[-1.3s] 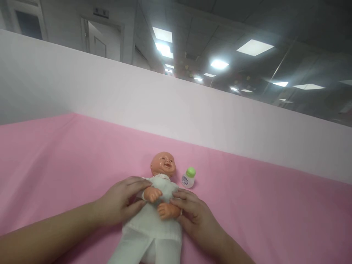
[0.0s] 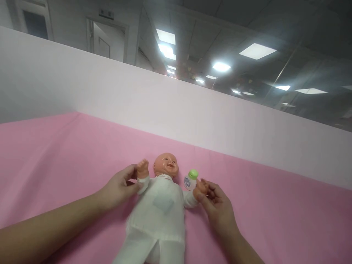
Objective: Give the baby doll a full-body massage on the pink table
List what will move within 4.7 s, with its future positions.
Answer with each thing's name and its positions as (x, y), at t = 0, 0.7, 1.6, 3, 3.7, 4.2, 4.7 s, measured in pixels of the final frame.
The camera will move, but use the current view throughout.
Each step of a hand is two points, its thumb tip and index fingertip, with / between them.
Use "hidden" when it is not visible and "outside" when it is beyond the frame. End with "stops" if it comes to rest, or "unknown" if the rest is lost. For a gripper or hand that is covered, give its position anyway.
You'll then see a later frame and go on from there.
left hand: (143, 183)/(147, 173) (144, 207)/(158, 192) (132, 171)/(126, 160) unknown
right hand: (198, 193)/(200, 182) (173, 221)/(169, 205) (201, 188)/(207, 180) (205, 183)/(216, 174) (183, 199)/(180, 183) (210, 183)/(218, 181) (209, 182)/(216, 178)

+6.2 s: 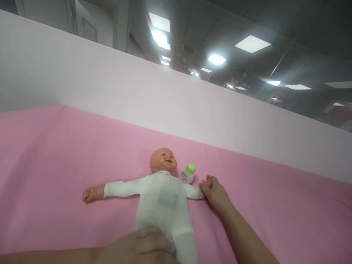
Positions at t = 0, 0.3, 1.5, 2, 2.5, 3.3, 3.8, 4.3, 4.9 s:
right hand: (201, 184)/(206, 177) (204, 176)/(211, 169) (194, 183)/(198, 170) (206, 179)/(210, 176) (195, 185)/(207, 169) (184, 190)/(184, 174) (203, 178)/(208, 174) (204, 177)/(214, 169) (183, 193)/(173, 180)

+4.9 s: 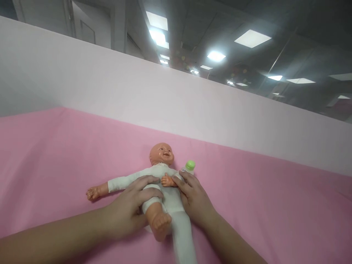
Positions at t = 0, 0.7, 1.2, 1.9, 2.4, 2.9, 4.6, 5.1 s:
baby doll in white onesie: (162, 199) (161, 194) (162, 195) (162, 197) (162, 197) (162, 196) (162, 194) (153, 200)
right hand: (183, 190)/(172, 178) (205, 173)/(209, 170) (204, 173)/(211, 168) (175, 195)/(172, 176) (189, 180)/(190, 167) (203, 178)/(207, 174) (204, 174)/(211, 167) (199, 180)/(200, 179)

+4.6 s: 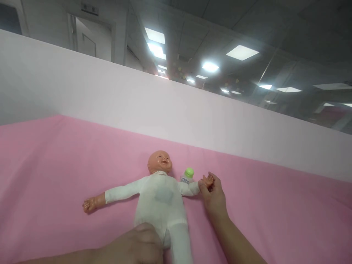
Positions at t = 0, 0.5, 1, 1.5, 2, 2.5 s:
baby doll in white onesie: (160, 204) (151, 210) (153, 209) (146, 204) stops
right hand: (202, 182)/(209, 174) (197, 188)/(198, 186) (199, 188)/(197, 186) (153, 247)/(146, 230) unknown

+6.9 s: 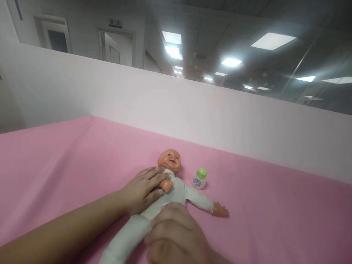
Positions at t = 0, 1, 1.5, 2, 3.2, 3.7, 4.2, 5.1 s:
left hand: (162, 194)/(170, 176) (130, 160)/(124, 153) unknown

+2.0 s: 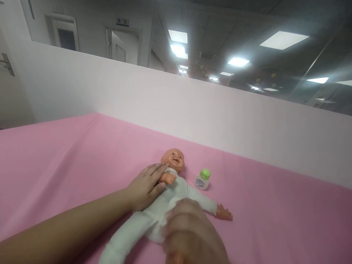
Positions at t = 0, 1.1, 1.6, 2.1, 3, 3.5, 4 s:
left hand: (163, 184)/(167, 166) (139, 152)/(138, 156) unknown

